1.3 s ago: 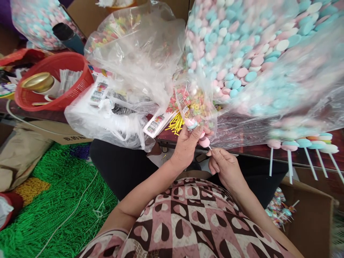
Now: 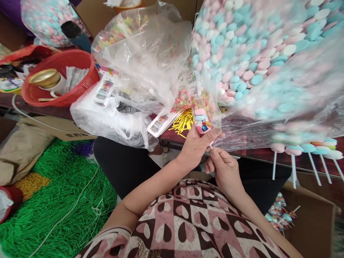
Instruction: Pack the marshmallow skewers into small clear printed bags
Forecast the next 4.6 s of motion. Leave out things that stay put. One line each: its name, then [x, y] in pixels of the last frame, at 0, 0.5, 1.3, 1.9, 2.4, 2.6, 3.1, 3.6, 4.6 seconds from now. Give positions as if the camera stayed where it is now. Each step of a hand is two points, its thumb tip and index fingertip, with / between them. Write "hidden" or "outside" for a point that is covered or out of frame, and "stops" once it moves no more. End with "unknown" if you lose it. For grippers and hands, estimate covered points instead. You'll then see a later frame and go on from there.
marshmallow skewer with pink end: [203, 127] [202, 129] [199, 130] [198, 131] [224, 124] [227, 124] [222, 126] [215, 128] [209, 136]
small clear printed bag: [199, 113] [197, 112] [189, 112] [185, 112] [217, 106] [219, 102] [213, 105] [204, 108] [195, 114]
left hand: [219, 126]/[211, 127] [212, 122]/[214, 129] [200, 121]/[211, 128] [211, 126]/[211, 135] [197, 121]/[200, 114] [191, 128]/[193, 121] [193, 130]/[193, 125] [197, 109]/[200, 106] [201, 108]/[194, 112]
right hand: [211, 149]/[206, 151] [209, 150]/[204, 151] [210, 150]/[204, 152] [208, 151]/[203, 153] [228, 147]/[221, 148] [231, 146]/[224, 148] [227, 147]/[220, 148] [225, 151]/[217, 152] [220, 155]/[214, 154]

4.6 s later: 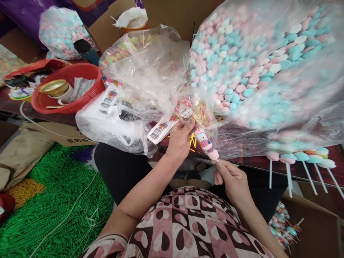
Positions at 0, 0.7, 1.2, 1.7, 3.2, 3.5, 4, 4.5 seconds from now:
marshmallow skewer with pink end: [206, 143] [203, 138] [202, 132] [200, 133] [203, 130] [194, 132] [195, 135] [233, 150]
small clear printed bag: [192, 123] [190, 114] [191, 114] [193, 119] [204, 131] [195, 133] [195, 135] [234, 150]
left hand: [198, 117]/[192, 121] [208, 127]/[210, 134] [215, 138]/[212, 133] [212, 138]/[214, 140] [213, 150]/[207, 154] [212, 140]/[210, 148] [211, 147]/[206, 159] [223, 161]/[218, 160]
right hand: [217, 162]/[212, 161] [212, 157]/[206, 161] [213, 157]/[207, 155] [211, 158]/[205, 157] [215, 156]/[212, 166] [209, 159]/[205, 166] [212, 163]/[214, 174] [217, 153]/[223, 147]

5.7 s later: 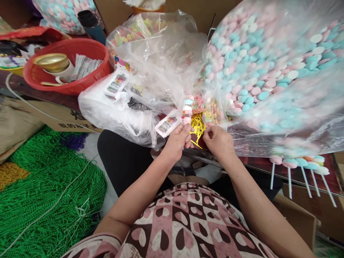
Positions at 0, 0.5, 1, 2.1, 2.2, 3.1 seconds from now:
marshmallow skewer with pink end: [187, 114] [206, 117] [212, 117] [215, 120] [216, 120] [212, 159]
small clear printed bag: [187, 113] [207, 115] [214, 114] [217, 118] [217, 117] [212, 162]
gold twist tie: [204, 129] [202, 131] [206, 132] [209, 136] [209, 135] [220, 135]
left hand: [194, 121]/[192, 130] [202, 132]/[197, 138] [206, 127]/[204, 139] [212, 128]/[207, 145] [212, 130]/[208, 146] [202, 115]/[214, 147]
right hand: [206, 132]/[205, 134] [205, 134]/[203, 136] [208, 134]/[206, 136] [211, 135]/[210, 139] [211, 136]/[209, 138] [225, 139]/[223, 143]

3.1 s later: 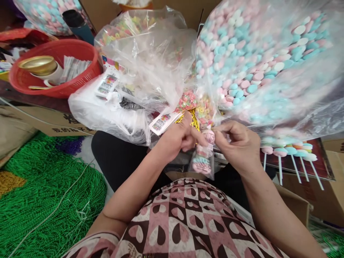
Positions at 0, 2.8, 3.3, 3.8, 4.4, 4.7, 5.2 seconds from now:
marshmallow skewer with pink, white and blue pieces: [279, 144] [279, 144] [285, 139] [293, 131] [244, 114] [232, 117] [245, 126]
small clear printed bag: hidden hidden [167, 121] [177, 117] [212, 140] stops
left hand: [191, 110]/[204, 141] [140, 104]/[136, 95] [166, 112]/[161, 113] [174, 118]/[172, 119] [208, 141]/[205, 140] [207, 140]/[201, 142] [210, 133]/[200, 143]

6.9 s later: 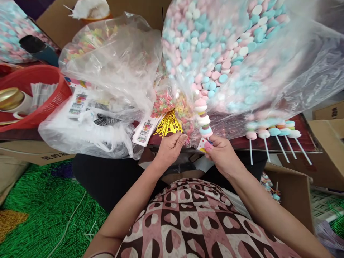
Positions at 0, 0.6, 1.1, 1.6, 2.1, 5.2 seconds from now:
marshmallow skewer with pink, white and blue pieces: [203, 119] [234, 128] [224, 141] [213, 145] [203, 139] [175, 135]
small clear printed bag: [195, 143] [188, 130] [189, 133] [196, 143] [186, 133] [169, 128]
left hand: [188, 135]/[179, 147] [176, 125]/[174, 138] [177, 125]/[175, 139] [185, 131]/[177, 142] [163, 118]/[188, 117] [167, 118]/[175, 119]
right hand: [197, 144]/[196, 142] [233, 146]/[230, 152] [241, 158]/[249, 173] [238, 153]/[235, 151] [220, 152]/[217, 149] unknown

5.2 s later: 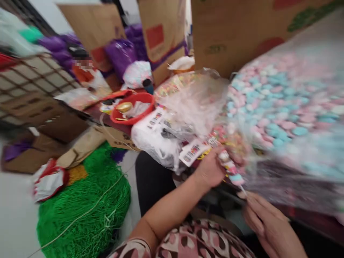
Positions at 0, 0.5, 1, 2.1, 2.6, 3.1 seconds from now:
marshmallow skewer with pink, white and blue pieces: [231, 169] [236, 166] [234, 173] [242, 167] [243, 163] [247, 166]
small clear printed bag: [226, 159] [229, 150] [226, 161] [236, 156] [243, 151] [247, 155]
left hand: [228, 150]/[235, 154] [241, 153]/[245, 157] [219, 141]/[226, 146] [247, 160]/[249, 164] [252, 168]/[252, 171] [255, 183]/[261, 171]

